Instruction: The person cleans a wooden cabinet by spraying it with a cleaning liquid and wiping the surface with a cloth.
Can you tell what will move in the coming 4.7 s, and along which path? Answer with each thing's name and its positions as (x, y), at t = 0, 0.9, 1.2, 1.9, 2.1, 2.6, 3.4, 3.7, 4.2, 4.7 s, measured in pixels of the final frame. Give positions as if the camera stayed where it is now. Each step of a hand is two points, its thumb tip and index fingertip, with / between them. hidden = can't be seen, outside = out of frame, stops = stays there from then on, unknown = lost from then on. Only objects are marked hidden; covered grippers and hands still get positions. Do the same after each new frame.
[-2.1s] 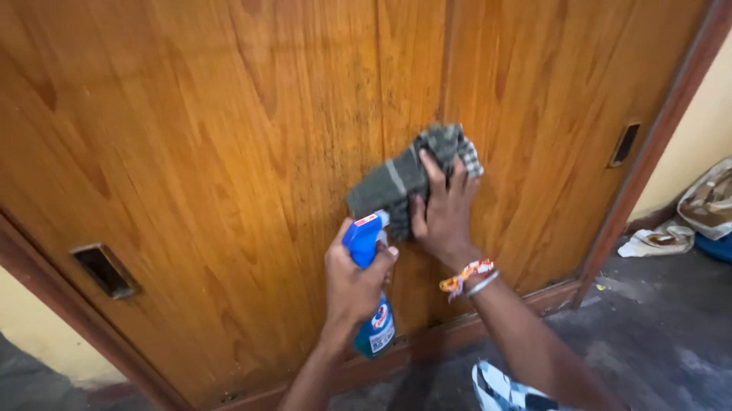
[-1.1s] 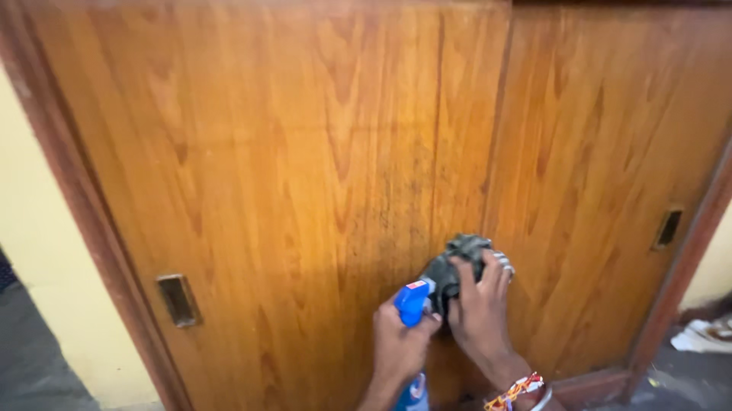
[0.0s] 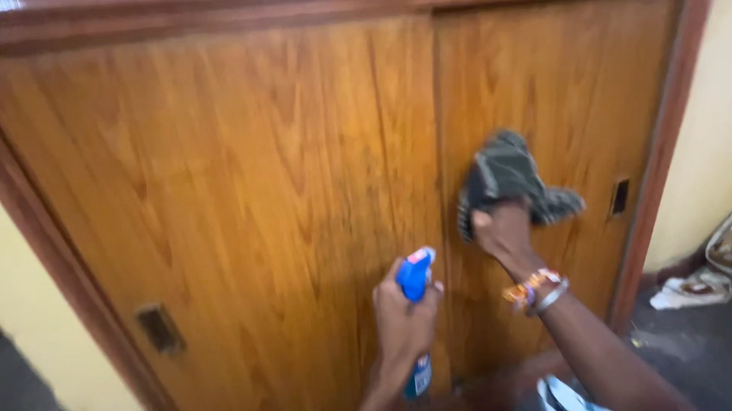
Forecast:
blue spray bottle: (414, 293) (327, 321) (349, 327) (370, 332) (373, 337) (383, 338) (394, 324) (409, 318) (382, 310) (367, 321)
dark checkered cloth: (509, 186) (480, 244) (524, 300) (536, 226) (537, 283) (478, 210) (528, 321) (515, 286) (461, 252) (513, 305)
left hand: (435, 285)/(429, 270) (342, 307)/(335, 301) (365, 315)/(359, 296) (388, 323)/(381, 310) (392, 329)/(386, 320) (400, 331)/(391, 323) (422, 328)/(414, 296) (433, 322)/(426, 287) (407, 312)/(399, 293) (387, 325)/(381, 297)
right hand: (472, 206)/(479, 173) (471, 259)/(482, 219) (504, 301)/(516, 274) (511, 236)/(519, 218) (508, 283)/(519, 267) (464, 232)/(467, 201) (512, 324)/(536, 304) (494, 297)/(513, 274) (459, 284)/(454, 250) (497, 306)/(511, 290)

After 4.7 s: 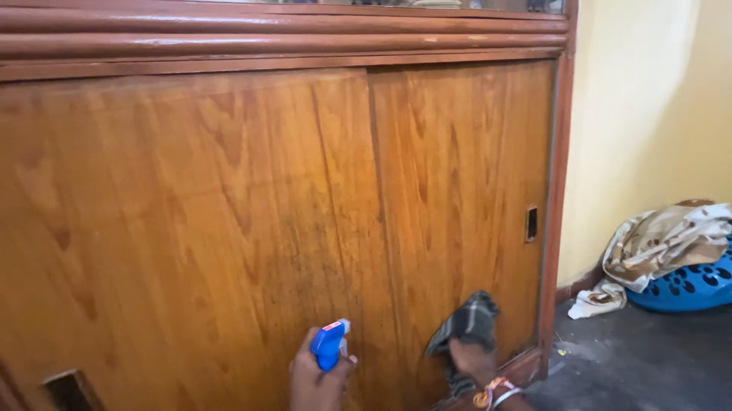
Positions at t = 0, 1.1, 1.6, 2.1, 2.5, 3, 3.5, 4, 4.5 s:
blue spray bottle: (327, 360) (299, 376) (296, 388) (287, 398) (283, 395) (292, 401) (284, 393) (261, 386) (284, 395)
dark checkered cloth: (467, 332) (390, 326) (340, 204) (359, 339) (328, 260) (329, 337) (330, 288) (324, 293) (392, 313)
left hand: (348, 361)/(341, 333) (320, 371)/(312, 346) (318, 388)/(311, 351) (309, 398)/(296, 356) (302, 400)/(293, 360) (316, 399)/(301, 363) (304, 398)/(299, 360) (290, 376)/(278, 353) (312, 387)/(302, 364)
right hand: (452, 335)/(463, 318) (393, 330)/(390, 301) (357, 216)/(353, 176) (374, 340)/(368, 301) (347, 260)/(351, 219) (338, 346)/(337, 312) (333, 303)/(329, 269) (323, 319)/(303, 307) (391, 312)/(404, 283)

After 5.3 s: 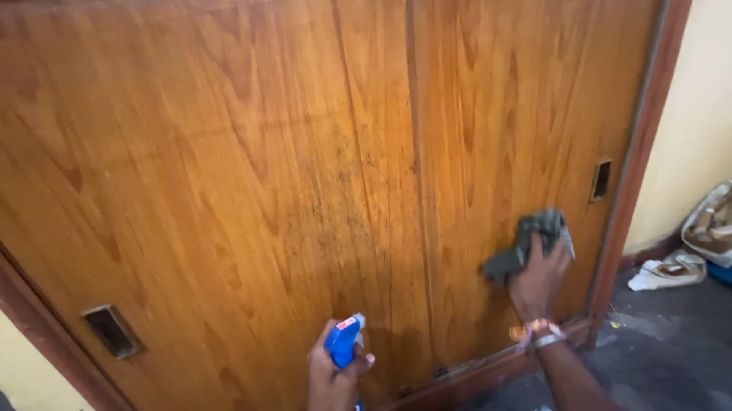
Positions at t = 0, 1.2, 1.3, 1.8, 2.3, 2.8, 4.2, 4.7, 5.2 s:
blue spray bottle: (342, 358) (385, 380) (370, 376) (316, 343) (276, 373) (219, 390) (307, 408) outside (326, 395)
dark checkered cloth: (531, 244) (503, 291) (484, 260) (374, 321) (307, 229) (244, 297) (440, 320) (498, 69) (512, 237)
left hand: (367, 357)/(360, 332) (410, 377)/(399, 362) (395, 373)/(387, 356) (342, 331)/(326, 313) (300, 354)/(289, 333) (241, 362)/(186, 353) (336, 391)/(326, 376) (327, 400)/(317, 383) (352, 385)/(343, 365)
right hand: (521, 262)/(535, 231) (498, 292)/(519, 270) (475, 270)/(498, 242) (355, 373)/(350, 334) (299, 260)/(295, 237) (250, 335)/(238, 328) (422, 333)/(433, 302) (479, 83)/(497, 53) (488, 264)/(536, 232)

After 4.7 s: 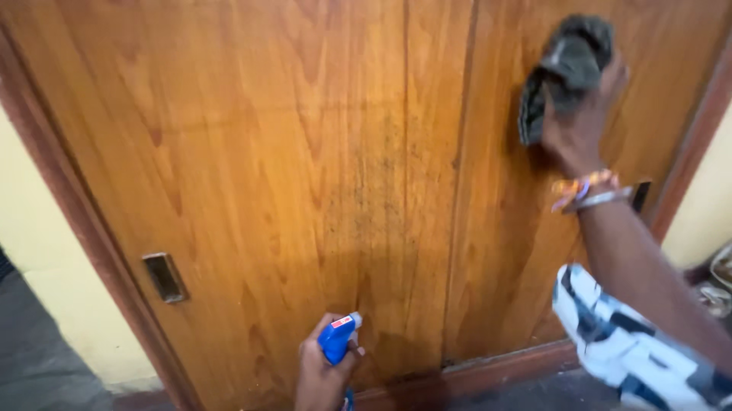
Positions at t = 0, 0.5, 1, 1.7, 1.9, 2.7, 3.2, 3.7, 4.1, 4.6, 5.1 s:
blue spray bottle: (334, 354) (360, 345) (352, 348) (384, 323) (387, 299) (358, 325) (351, 330) (336, 330) (341, 326) (272, 302) (249, 319)
dark checkered cloth: (565, 71) (544, 236) (537, 227) (456, 277) (484, 284) (457, 211) (435, 198) (412, 179) (422, 265) (285, 200) (487, 163)
left hand: (362, 349)/(354, 333) (383, 341)/(378, 323) (377, 342)/(374, 322) (407, 321)/(401, 310) (409, 293)/(403, 287) (377, 322)/(369, 306) (373, 325)/(366, 310) (357, 328)/(350, 312) (367, 322)/(356, 313) (289, 288)/(258, 263) (271, 297)/(251, 285)
right hand: (544, 82)/(566, 55) (516, 258)/(569, 234) (516, 224)/(538, 218) (462, 289)/(463, 259) (495, 295)/(489, 264) (409, 226)/(432, 193) (438, 225)/(438, 192) (392, 232)/(389, 170) (406, 303)/(410, 253) (265, 242)/(249, 199) (469, 181)/(500, 138)

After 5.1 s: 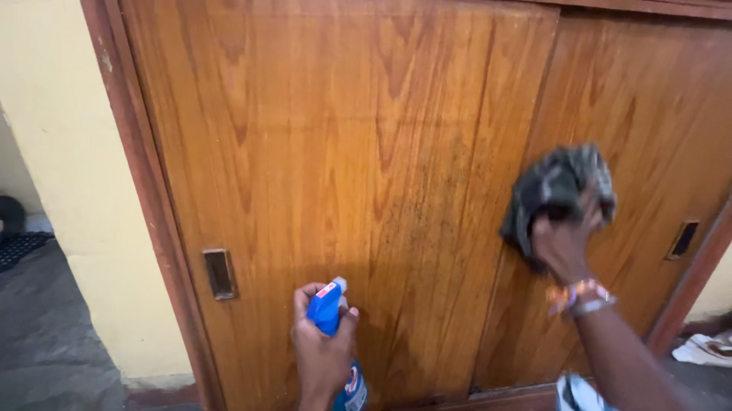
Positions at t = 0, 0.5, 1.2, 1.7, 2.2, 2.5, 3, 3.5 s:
blue spray bottle: (328, 326) (364, 339) (427, 330) (399, 323) (388, 279) (387, 297) (366, 308) (429, 263)
dark checkered cloth: (556, 199) (566, 331) (476, 306) (446, 293) (482, 176) (457, 301) (510, 215) (497, 220)
left hand: (351, 308)/(331, 293) (383, 325)/(370, 310) (443, 325)/(438, 308) (420, 315)/(408, 299) (404, 262)/(380, 250) (404, 283)/(382, 268) (392, 295)/(368, 277) (451, 253)/(429, 238)
right hand: (536, 215)/(571, 176) (549, 307)/(574, 302) (436, 338)/(439, 294) (422, 333)/(411, 304) (452, 184)/(466, 148) (441, 328)/(452, 283) (516, 203)/(559, 171) (448, 248)/(459, 201)

